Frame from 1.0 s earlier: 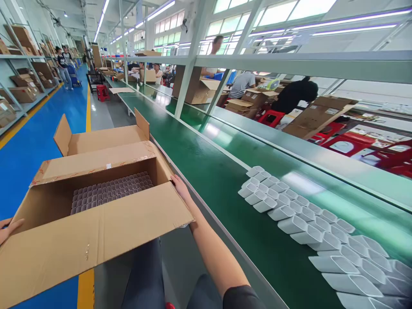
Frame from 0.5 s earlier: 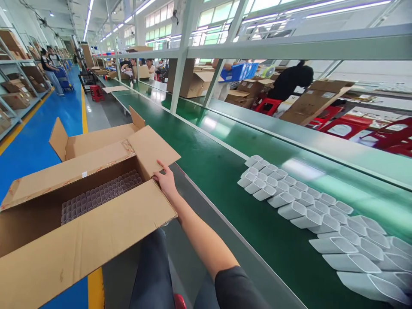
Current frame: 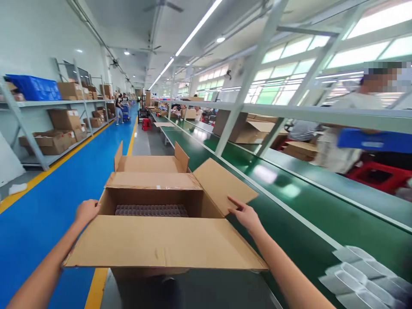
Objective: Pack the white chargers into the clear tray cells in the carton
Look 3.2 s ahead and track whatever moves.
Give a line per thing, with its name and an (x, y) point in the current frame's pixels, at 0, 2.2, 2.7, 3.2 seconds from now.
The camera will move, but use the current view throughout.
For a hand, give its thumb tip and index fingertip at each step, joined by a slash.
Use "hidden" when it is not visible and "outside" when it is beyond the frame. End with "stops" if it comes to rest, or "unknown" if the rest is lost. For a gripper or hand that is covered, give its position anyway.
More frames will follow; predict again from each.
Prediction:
left hand: (97, 205)/(96, 208) (98, 215)/(97, 214) (102, 210)/(100, 208) (115, 213)/(117, 206)

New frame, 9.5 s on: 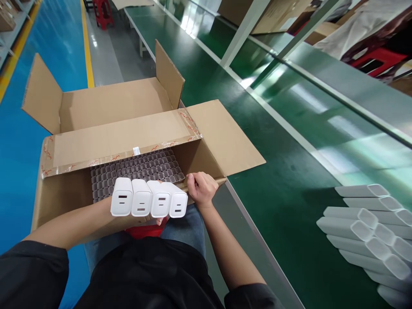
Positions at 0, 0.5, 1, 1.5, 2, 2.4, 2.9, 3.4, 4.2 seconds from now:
bunch of four white chargers: hidden hidden (157, 230) (159, 248) (159, 250) stops

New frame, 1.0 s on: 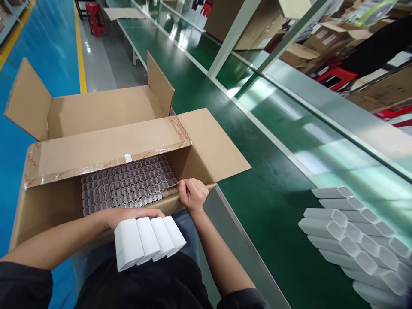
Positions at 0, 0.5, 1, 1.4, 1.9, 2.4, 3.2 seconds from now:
bunch of four white chargers: (148, 240) (151, 260) (151, 262) stops
left hand: (156, 238)/(164, 231) (134, 273)/(162, 244) (134, 268)/(161, 244) (134, 262)/(161, 245) (134, 260)/(162, 244) (133, 268)/(162, 244) (133, 260)/(162, 244)

